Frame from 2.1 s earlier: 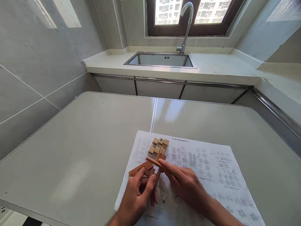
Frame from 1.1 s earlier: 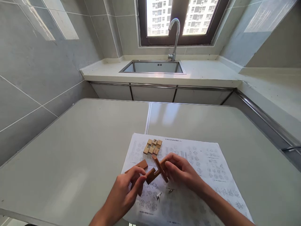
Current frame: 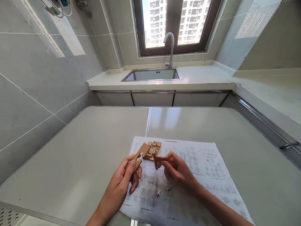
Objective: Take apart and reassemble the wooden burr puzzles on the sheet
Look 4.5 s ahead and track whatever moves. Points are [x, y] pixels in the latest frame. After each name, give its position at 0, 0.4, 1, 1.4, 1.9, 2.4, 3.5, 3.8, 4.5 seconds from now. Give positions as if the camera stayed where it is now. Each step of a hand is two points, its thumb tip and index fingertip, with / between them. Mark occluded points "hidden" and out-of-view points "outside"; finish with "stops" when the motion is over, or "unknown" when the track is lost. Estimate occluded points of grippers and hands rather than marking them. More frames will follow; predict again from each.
dark slotted wooden slat: [140, 155] [150, 153] [152, 152] [150, 153] [151, 153] [153, 155] [158, 159] [161, 158] [163, 154]
left hand: [138, 160]/[142, 158] [146, 155]/[147, 153] [148, 155]/[149, 154] [146, 157]/[148, 156] [146, 156]/[149, 156] [151, 159]/[152, 161] [160, 165]/[159, 178] [157, 169]/[156, 178] [151, 165]/[157, 166]
right hand: [163, 161]/[168, 165] [161, 165]/[161, 167] [162, 163]/[161, 164] [162, 164]/[161, 166] [162, 163]/[160, 165] [162, 164]/[161, 165] [160, 167]/[162, 170] [161, 161]/[164, 166] [163, 157]/[168, 163]

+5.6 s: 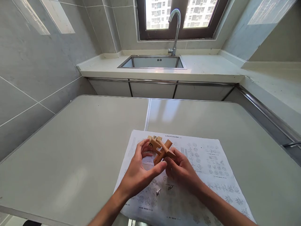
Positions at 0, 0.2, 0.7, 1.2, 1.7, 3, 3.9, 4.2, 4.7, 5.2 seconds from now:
dark wooden cross puzzle: [162, 151] [161, 152] [159, 150] [158, 150] [168, 148] [211, 137] stops
dark slotted wooden slat: [166, 151] [163, 153] [161, 153] [158, 150] [169, 149] [211, 137] stops
light notched wooden block: [147, 142] [147, 142] [147, 142] [147, 142] [147, 142] [147, 142] [147, 142] [147, 142] [144, 137] [142, 131]
left hand: [163, 162]/[150, 141] [173, 163]/[159, 139] [171, 157]/[161, 142] [165, 157]/[155, 141] [155, 151]/[150, 135] [148, 148]/[148, 134] [150, 155]/[152, 135] [146, 152]/[147, 138] [142, 140]/[141, 142] [139, 133]/[144, 140]
right hand: [165, 156]/[167, 161] [164, 162]/[168, 166] [163, 159]/[169, 165] [163, 157]/[168, 163] [178, 142]/[177, 150] [221, 137]/[221, 142] unknown

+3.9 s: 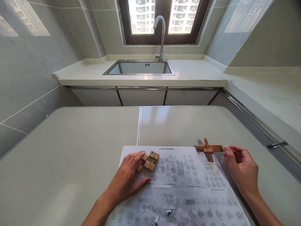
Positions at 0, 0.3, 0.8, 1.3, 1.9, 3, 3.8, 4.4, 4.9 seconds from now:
light notched wooden block: [142, 162] [142, 162] [137, 160] [134, 154] [136, 156] stops
light notched wooden block: [149, 159] [149, 159] [149, 159] [149, 159] [149, 159] [149, 159] [153, 165] [152, 163] [150, 165]
light notched wooden block: [154, 161] [154, 161] [154, 161] [158, 161] [158, 161] [157, 162] [153, 170] [152, 166] [150, 162]
left hand: [147, 177]/[147, 154] [142, 174]/[141, 158] [136, 162]/[136, 162] [132, 155]/[139, 160] [133, 161]/[134, 154] [143, 170]/[150, 166] [145, 173]/[145, 163] [149, 177]/[152, 176] [148, 176]/[151, 176]

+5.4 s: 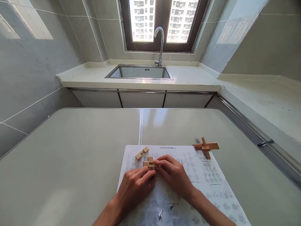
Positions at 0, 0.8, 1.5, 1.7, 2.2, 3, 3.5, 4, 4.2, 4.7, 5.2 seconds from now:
light notched wooden block: [142, 153] [142, 153] [142, 153] [142, 153] [142, 153] [145, 154] [149, 160] [160, 158] [163, 158] [166, 160] [171, 163]
light notched wooden block: [151, 164] [151, 165] [153, 170] [153, 170] [155, 169] [153, 169] [153, 170] [154, 169] [152, 167] [148, 162] [147, 160]
light notched wooden block: [150, 161] [150, 163] [153, 171] [154, 172] [154, 175] [154, 175] [154, 175] [154, 176] [152, 171] [149, 165] [148, 163]
left hand: [151, 173]/[154, 177] [151, 175]/[155, 179] [153, 182]/[156, 188] [153, 182]/[156, 188] [146, 167]/[146, 168] [141, 160]/[144, 157] [146, 164]/[144, 159] [155, 187]/[155, 164] [152, 180]/[153, 163] [154, 174]/[147, 157] [153, 171]/[145, 155]
right hand: [158, 166]/[154, 164] [158, 166]/[152, 157] [157, 172]/[151, 167] [157, 172]/[152, 167] [155, 171]/[151, 164] [155, 166]/[153, 166] [157, 165]/[155, 156] [165, 156]/[163, 159] [168, 154]/[164, 156] [169, 151]/[163, 151] [170, 153]/[164, 157]

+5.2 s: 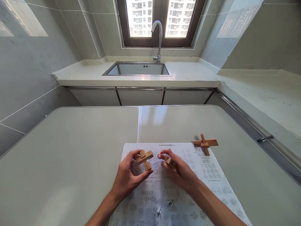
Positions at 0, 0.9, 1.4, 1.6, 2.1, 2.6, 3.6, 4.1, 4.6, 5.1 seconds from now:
light notched wooden block: [169, 161] [161, 166] [160, 168] [159, 168] [159, 168] [158, 170] [153, 168] [152, 169] [156, 175] [161, 157]
light notched wooden block: [145, 158] [148, 164] [151, 168] [152, 166] [153, 165] [152, 168] [150, 166] [151, 168] [152, 175] [158, 158]
light notched wooden block: [146, 161] [150, 169] [154, 173] [154, 172] [154, 170] [157, 174] [153, 172] [153, 174] [156, 178] [158, 161]
left hand: [151, 169]/[143, 153] [152, 175]/[148, 158] [157, 180]/[155, 162] [157, 181]/[153, 160] [159, 182]/[153, 161] [160, 186]/[157, 163] [159, 184]/[151, 159] [158, 190]/[154, 161] [159, 189]/[155, 163] [146, 174]/[150, 153]
right hand: [168, 150]/[163, 154] [165, 166]/[152, 154] [160, 170]/[147, 160] [161, 166]/[147, 160] [161, 164]/[148, 159] [160, 162]/[150, 158] [160, 163]/[157, 167] [159, 166]/[162, 176] [160, 165]/[168, 189] [166, 157]/[167, 178]

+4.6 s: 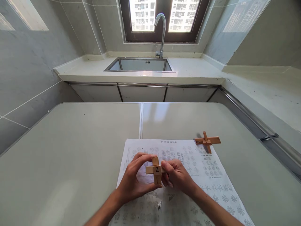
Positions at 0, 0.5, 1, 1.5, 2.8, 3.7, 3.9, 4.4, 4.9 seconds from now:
light notched wooden block: [157, 169] [162, 152] [187, 138] [191, 139] stops
light notched wooden block: [153, 170] [159, 153] [186, 137] [190, 137] stops
light notched wooden block: [157, 173] [159, 156] [187, 138] [191, 137] stops
left hand: [160, 184]/[156, 158] [147, 168]/[151, 148] [141, 159]/[148, 148] [141, 158]/[148, 148] [145, 152]/[143, 159] [138, 144]/[136, 151] [138, 143]/[136, 150] stops
right hand: [161, 160]/[169, 184] [168, 152]/[168, 173] [186, 138]/[183, 144] [191, 139]/[187, 142] [155, 158]/[159, 168] [154, 159]/[158, 168] [154, 159]/[158, 168] [159, 154]/[160, 166] [158, 154]/[160, 166]

